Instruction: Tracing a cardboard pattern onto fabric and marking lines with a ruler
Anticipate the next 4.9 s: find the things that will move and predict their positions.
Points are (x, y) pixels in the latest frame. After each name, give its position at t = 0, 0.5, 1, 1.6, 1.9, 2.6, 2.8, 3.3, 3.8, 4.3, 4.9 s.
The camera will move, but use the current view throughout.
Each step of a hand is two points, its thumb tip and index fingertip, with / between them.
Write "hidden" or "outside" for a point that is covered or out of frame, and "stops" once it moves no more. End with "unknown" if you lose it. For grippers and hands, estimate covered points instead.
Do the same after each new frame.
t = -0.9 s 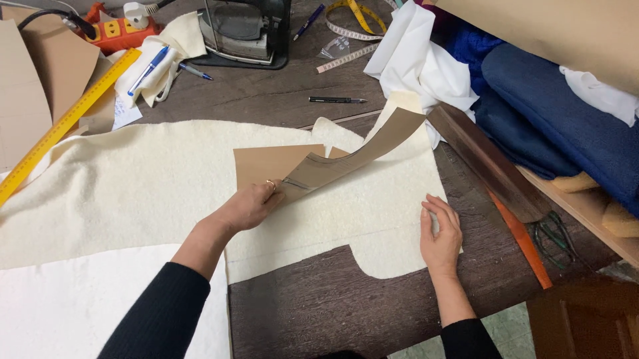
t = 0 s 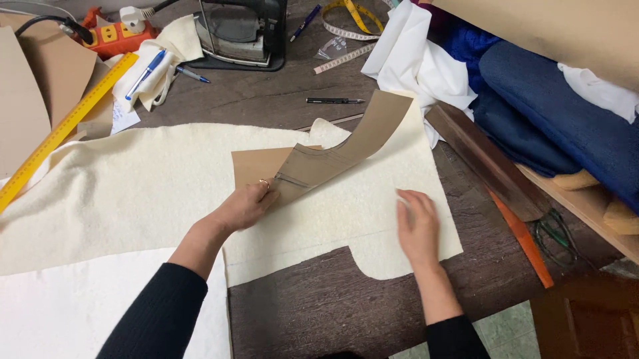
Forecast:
brown cardboard pattern piece: (321, 163) (322, 164) (320, 169) (321, 179) (317, 173) (313, 163) (312, 175) (317, 194) stops
left hand: (276, 195)/(268, 202) (277, 195)/(268, 202) (281, 202)/(275, 204) (280, 215)/(291, 207) (277, 206)/(281, 204) (273, 196)/(267, 207) (280, 205)/(275, 206) (290, 234)/(298, 221) (286, 236)/(299, 221) (292, 228)/(298, 216) (307, 229)/(296, 218)
right hand: (401, 205)/(397, 193) (357, 197)/(346, 178) (347, 203)/(340, 189) (348, 209)/(348, 206) (354, 218)/(345, 209) (414, 230)/(408, 221) (418, 227)/(411, 217) (396, 214)/(398, 197) (348, 222)/(350, 201) stops

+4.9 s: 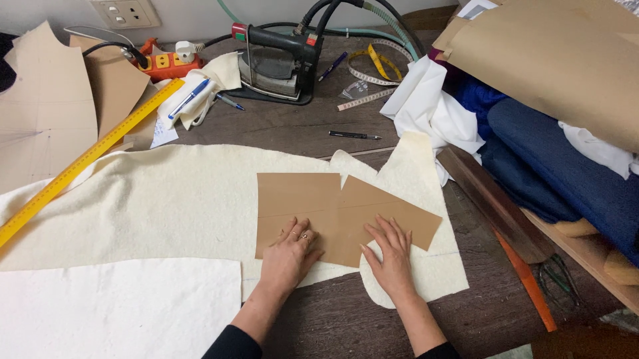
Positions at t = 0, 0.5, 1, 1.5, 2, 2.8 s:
left hand: (323, 251)/(313, 239) (324, 253)/(313, 234) (326, 253)/(311, 216) (326, 254)/(311, 202) (326, 254)/(315, 190) (324, 258)/(316, 193)
right hand: (362, 247)/(365, 226) (363, 247)/(365, 226) (348, 241)/(354, 218) (337, 239)/(350, 207) stops

